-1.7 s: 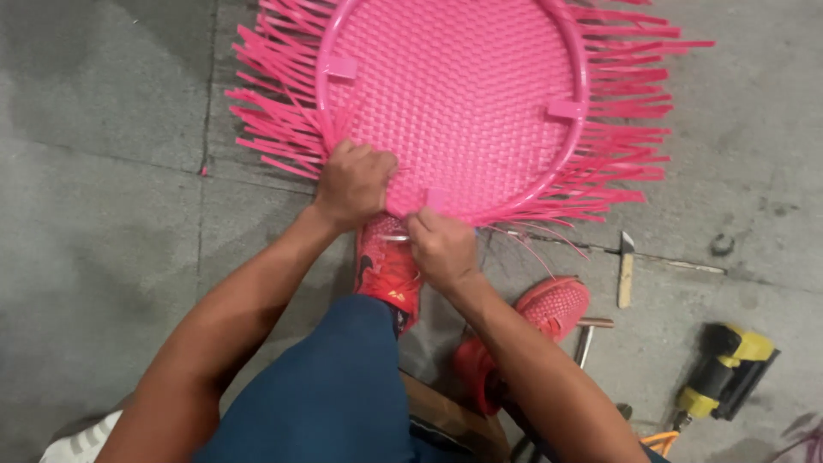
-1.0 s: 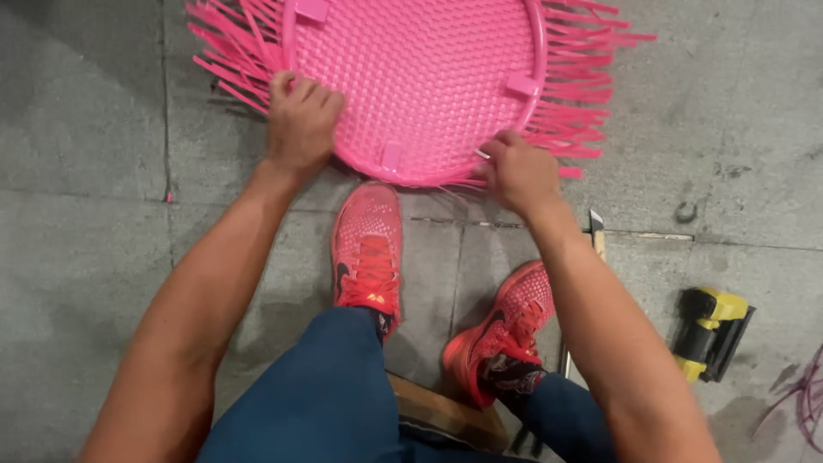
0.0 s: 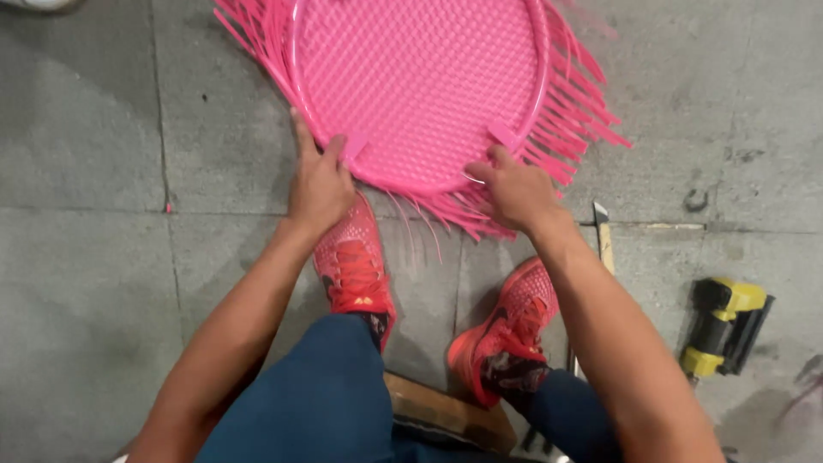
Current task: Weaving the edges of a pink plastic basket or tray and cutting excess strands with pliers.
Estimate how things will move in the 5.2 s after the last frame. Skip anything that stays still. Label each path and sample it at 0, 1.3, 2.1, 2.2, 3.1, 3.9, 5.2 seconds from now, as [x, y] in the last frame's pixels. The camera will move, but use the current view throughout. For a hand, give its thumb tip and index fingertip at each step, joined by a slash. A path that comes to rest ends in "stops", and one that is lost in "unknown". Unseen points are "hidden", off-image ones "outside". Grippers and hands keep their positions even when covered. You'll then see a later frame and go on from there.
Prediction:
round pink woven tray: [415, 75] [387, 83] [375, 93] [381, 88] [399, 75] [409, 94] [411, 104]
small blue-handled metal tool: [484, 181] [454, 181] [440, 194] [441, 177] [433, 182] [460, 187] [470, 190]
left hand: [343, 162]/[338, 133] [344, 185]/[347, 180] [375, 212]/[345, 218] [368, 189]/[350, 185] [386, 199]/[398, 160] [429, 213]/[429, 207] [419, 225]/[421, 209]
right hand: [474, 206]/[466, 168] [433, 201]/[433, 169] [424, 209]/[426, 181] [430, 188]/[425, 166] [428, 185]/[441, 185] [439, 204]/[450, 203] [444, 205]/[439, 202]

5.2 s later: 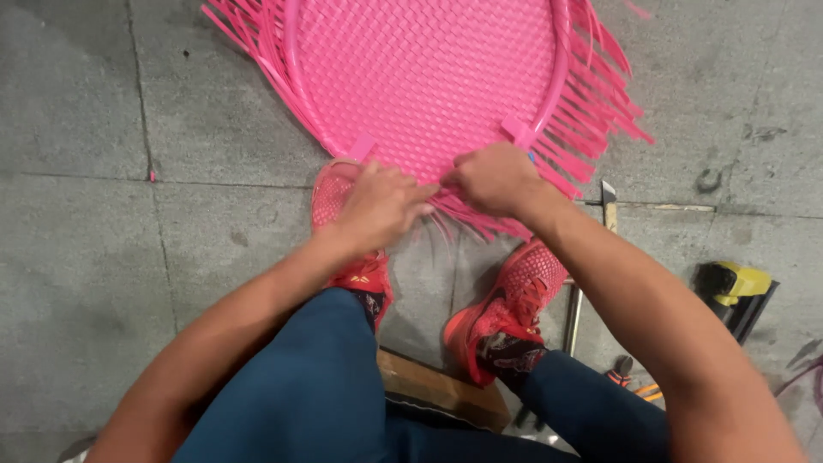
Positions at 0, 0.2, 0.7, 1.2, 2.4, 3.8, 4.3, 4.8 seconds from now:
round pink woven tray: [427, 77] [424, 80] [424, 77] [427, 83] [425, 80] [428, 80] [424, 83] [460, 87]
small blue-handled metal tool: [486, 172] [462, 188] [462, 189] [459, 192] [496, 148] [493, 191] [501, 186] [493, 185]
left hand: [432, 209]/[434, 191] [440, 218]/[435, 212] [425, 203]/[408, 205] [418, 199]/[404, 209] [412, 223]/[420, 181] [456, 214]/[468, 208] [439, 195]/[431, 193] [432, 198]/[424, 201]
right hand: [458, 188]/[453, 185] [452, 195]/[441, 190] [455, 191]/[446, 184] [450, 186]/[454, 182] [485, 158]/[495, 154] [483, 215]/[492, 210] [472, 188]/[476, 189] [466, 195]/[459, 195]

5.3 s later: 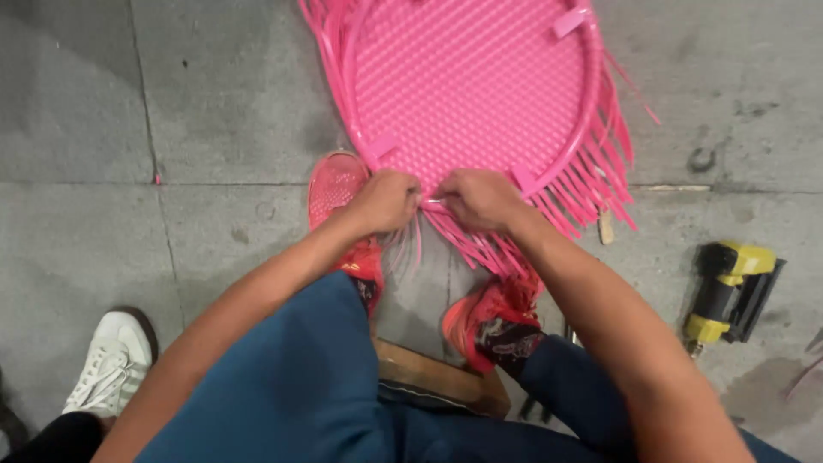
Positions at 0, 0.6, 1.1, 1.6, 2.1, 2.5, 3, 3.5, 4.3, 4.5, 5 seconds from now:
round pink woven tray: [471, 87] [473, 96] [471, 87] [434, 74] [406, 92] [415, 93] [415, 90] [411, 86] [426, 84] stops
small blue-handled metal tool: [453, 199] [452, 202] [444, 193] [396, 153] [391, 194] [445, 183] [440, 193] [416, 202] [408, 175] [439, 222] [405, 208]
left hand: [415, 194]/[413, 193] [409, 205]/[410, 204] [416, 206]/[409, 205] [366, 170]/[372, 157] [361, 226]/[367, 197] [381, 217]/[382, 208] [392, 214]/[386, 201] [370, 197]/[374, 188] [367, 195]/[381, 180] [371, 196]/[380, 195] [378, 215]/[388, 197]
right hand: [446, 195]/[438, 192] [446, 206]/[436, 199] [424, 216]/[425, 196] [379, 164]/[390, 156] [385, 209]/[390, 200] [442, 191]/[449, 185] [425, 202]/[427, 195] [413, 200]/[410, 194] [384, 174]/[390, 193] [411, 178]/[396, 206] [397, 217]/[409, 219]

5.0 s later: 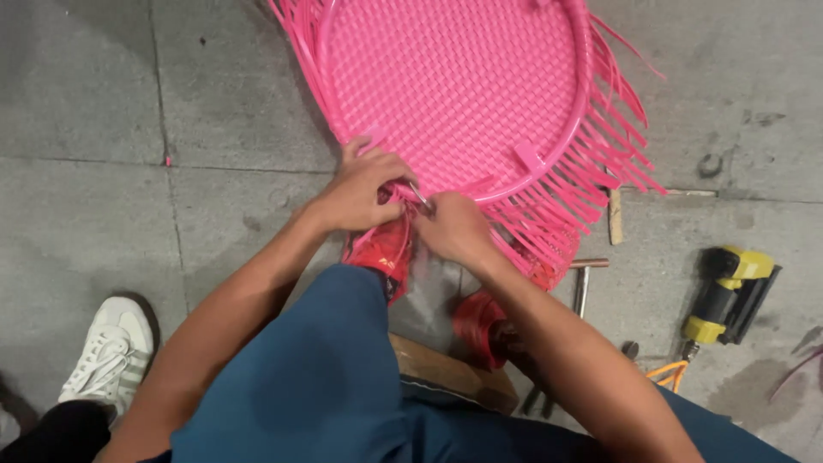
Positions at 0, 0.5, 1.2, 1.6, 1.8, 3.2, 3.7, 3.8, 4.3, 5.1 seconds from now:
small blue-handled metal tool: [427, 205] [455, 169] [473, 193] [444, 194] [421, 190] [436, 184] [427, 184] [427, 188] [419, 191] [430, 178]
left hand: [402, 211]/[412, 193] [414, 216]/[411, 206] [414, 207]/[407, 204] [394, 192]/[398, 195] [381, 186]/[389, 178] [380, 227]/[390, 221] [368, 182]/[366, 177] [363, 183]/[356, 178] [360, 186]/[350, 196] [364, 172]/[363, 183]
right hand: [420, 213]/[430, 215] [440, 189]/[442, 181] [444, 206]/[450, 202] [438, 202]/[427, 196] [419, 196]/[406, 188] [401, 183]/[395, 175] [404, 186]/[391, 176] [397, 186]/[392, 178] [399, 188]/[389, 181] [398, 196]/[381, 187]

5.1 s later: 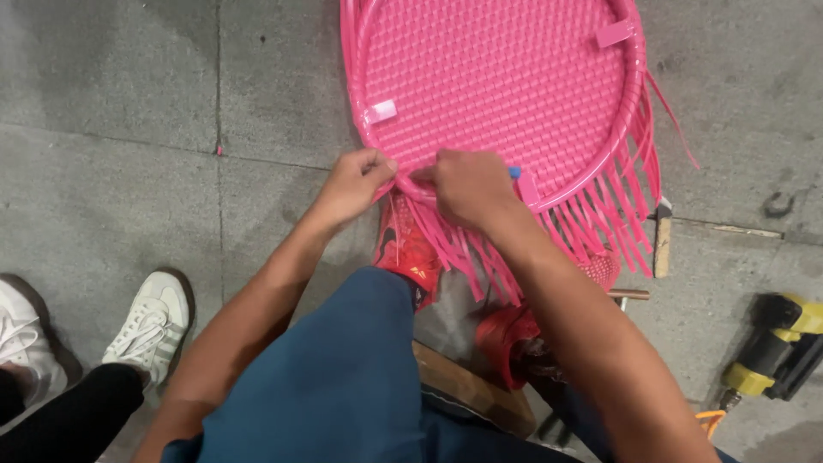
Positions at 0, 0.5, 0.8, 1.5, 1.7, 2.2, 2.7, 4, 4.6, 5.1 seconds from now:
round pink woven tray: [496, 90] [495, 89] [488, 90] [509, 98] [512, 95] [535, 103] [527, 109] [532, 112] [527, 114] [527, 125]
small blue-handled metal tool: [463, 176] [451, 189] [448, 194] [444, 194] [447, 194] [457, 200] [445, 187] [499, 239] [490, 202] [477, 229]
left hand: [395, 164]/[393, 175] [392, 163]/[391, 175] [392, 166]/[392, 177] [396, 158]/[386, 161] [395, 155]/[386, 155] [407, 170]/[400, 165] [408, 175]/[404, 174] [425, 210]/[424, 190] [417, 218]/[421, 199] [407, 213]/[412, 201]
right hand: [427, 191]/[411, 180] [406, 190]/[409, 178] [412, 186]/[412, 179] [401, 196]/[425, 179] [401, 195]/[427, 178] [421, 194]/[434, 186] [418, 200]/[420, 173] [481, 237]/[497, 238] [455, 215]/[440, 206] [454, 226]/[428, 212]

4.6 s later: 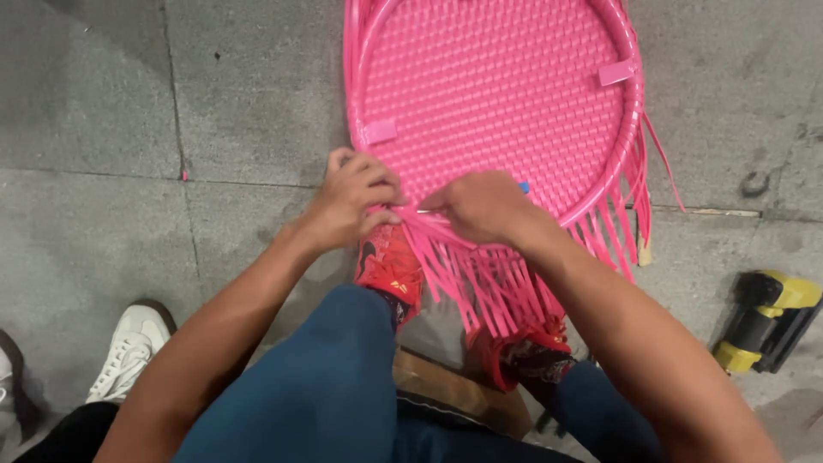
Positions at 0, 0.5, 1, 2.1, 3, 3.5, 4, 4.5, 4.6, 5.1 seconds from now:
round pink woven tray: [496, 105] [498, 116] [491, 114] [485, 117] [498, 111] [492, 114] [491, 117] [467, 97] [440, 95] [398, 96]
small blue-handled metal tool: [471, 199] [460, 229] [456, 226] [448, 229] [479, 218] [432, 209] [497, 200] [488, 223] [501, 210] [468, 211]
left hand: [398, 224]/[399, 205] [388, 221]/[391, 208] [405, 228]/[397, 223] [398, 206]/[384, 215] [396, 208]/[386, 212] [396, 209]/[388, 205] [385, 219]/[393, 207] [385, 213]/[398, 196] [394, 224]/[402, 202] [396, 222]/[402, 201]
right hand: [437, 217]/[421, 210] [436, 228]/[409, 218] [429, 224]/[420, 216] [417, 232]/[419, 216] [442, 224]/[423, 215] [408, 216]/[416, 214] [473, 200]/[477, 202] [453, 238]/[452, 219] [470, 222]/[465, 210] [435, 225]/[447, 214]

